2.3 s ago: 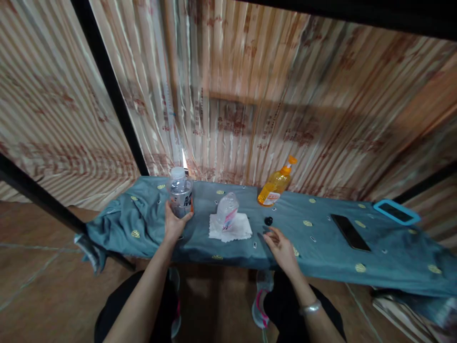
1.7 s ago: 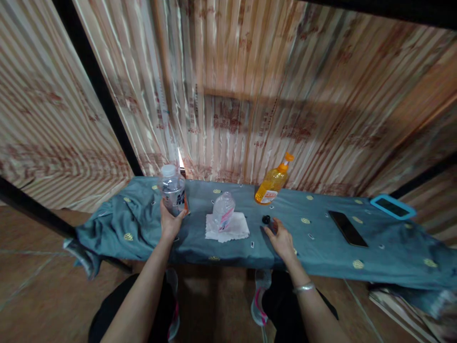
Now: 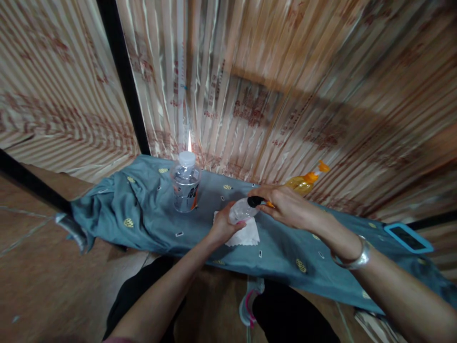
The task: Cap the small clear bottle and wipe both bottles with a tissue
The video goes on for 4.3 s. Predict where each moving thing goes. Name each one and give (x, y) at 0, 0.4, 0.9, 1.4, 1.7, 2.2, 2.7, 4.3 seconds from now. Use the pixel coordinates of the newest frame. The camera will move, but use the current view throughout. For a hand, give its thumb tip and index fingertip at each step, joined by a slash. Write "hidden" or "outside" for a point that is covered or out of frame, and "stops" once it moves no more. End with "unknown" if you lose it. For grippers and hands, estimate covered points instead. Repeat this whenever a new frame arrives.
right hand: (257, 206)/(247, 201) (255, 205)/(251, 200) (255, 206)/(251, 200) (251, 209)/(249, 196) (252, 208)/(247, 196) (249, 206)/(253, 198) (249, 206)/(261, 203) unknown

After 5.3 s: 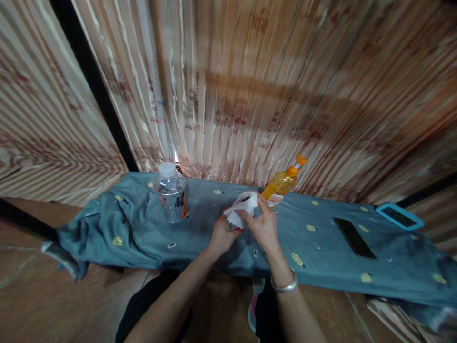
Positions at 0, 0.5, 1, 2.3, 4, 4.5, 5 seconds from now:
small clear bottle with pink label: (233, 221) (232, 220) (237, 215) (242, 219) (245, 219) (244, 220) (242, 222)
black bottle cap: (244, 199) (244, 200) (244, 202) (251, 205) stops
white tissue: (241, 209) (242, 211) hidden (263, 208) (260, 213) (262, 204) (262, 212)
left hand: (242, 229)/(237, 212) (242, 229)/(238, 213) (243, 227)/(238, 213) (246, 234)/(240, 211) stops

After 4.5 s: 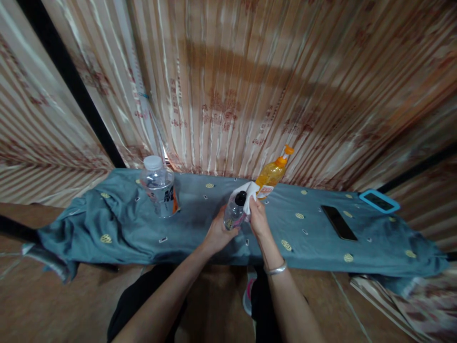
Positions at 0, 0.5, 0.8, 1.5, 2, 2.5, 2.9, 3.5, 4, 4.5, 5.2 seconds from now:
small clear bottle with pink label: (234, 212) (233, 214) (235, 213) (225, 211) (195, 210) (182, 207) (192, 205) (233, 201) (267, 203) (269, 195) (267, 198)
black bottle cap: (241, 198) (241, 196) (245, 198) (223, 193) (192, 190) (180, 190) (189, 188) (237, 184) (278, 189) (280, 179) (280, 180)
white tissue: (249, 194) (250, 203) (253, 200) (242, 210) (241, 207) (213, 217) (238, 215) (232, 218) (227, 220) stops
left hand: (239, 227)/(234, 206) (240, 225)/(228, 200) (240, 226)/(235, 203) (233, 223)/(226, 203) (204, 214)/(197, 202) (194, 215)/(187, 203) (203, 213)/(194, 200) (237, 211)/(233, 193) (267, 218)/(259, 194) (234, 214)/(230, 196) (171, 215)/(167, 205)
right hand: (249, 195)/(240, 198) (237, 208)/(240, 201) (241, 206)/(241, 203) (236, 210)/(229, 210) (236, 209)/(234, 208) (209, 232)/(200, 222) (243, 227)/(234, 219) (229, 229)/(249, 200) (254, 216)/(264, 208) (253, 202)/(269, 200) (254, 216)/(270, 212)

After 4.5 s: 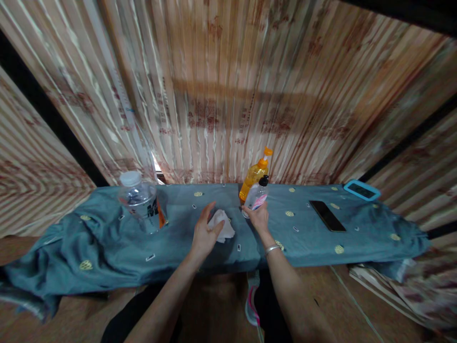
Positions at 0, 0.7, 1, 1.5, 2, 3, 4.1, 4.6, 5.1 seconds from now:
large clear bottle with white cap: (143, 204) (143, 204) (143, 204) (157, 207) (182, 213) (180, 213) (174, 212) (151, 212) (137, 209)
white tissue: (223, 225) (223, 225) (223, 225) (211, 217) (194, 202) (204, 195) (198, 227) (183, 244) (224, 220)
left hand: (222, 221)/(217, 203) (155, 230)/(151, 221) (144, 223)/(107, 208) (169, 214)/(148, 199) (190, 226)/(176, 204) (185, 231)/(173, 208) (185, 222)/(172, 205) (156, 209)/(147, 202) (153, 217)/(132, 203)
right hand: (243, 206)/(259, 202) (244, 220)/(260, 214) (218, 251)/(222, 224) (207, 222)/(206, 224) (177, 211)/(184, 201) (194, 201)/(193, 199) (190, 223)/(187, 221) (185, 223)/(174, 227) (216, 224)/(218, 221)

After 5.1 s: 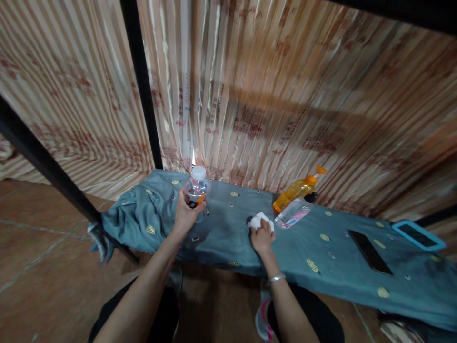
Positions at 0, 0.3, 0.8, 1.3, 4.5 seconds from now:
white tissue: (260, 223) (218, 225) (271, 241) (232, 227) (232, 226)
black smartphone: (370, 252) (370, 252) (370, 252) (370, 252) (256, 221)
left hand: (206, 202)/(191, 186) (206, 201)/(191, 185) (206, 202)/(191, 187) (205, 200)/(190, 186) (254, 220)/(254, 214)
right hand: (253, 224)/(253, 222) (216, 237)/(212, 220) (282, 256)/(267, 239) (231, 232)/(225, 226) (258, 237)/(267, 221)

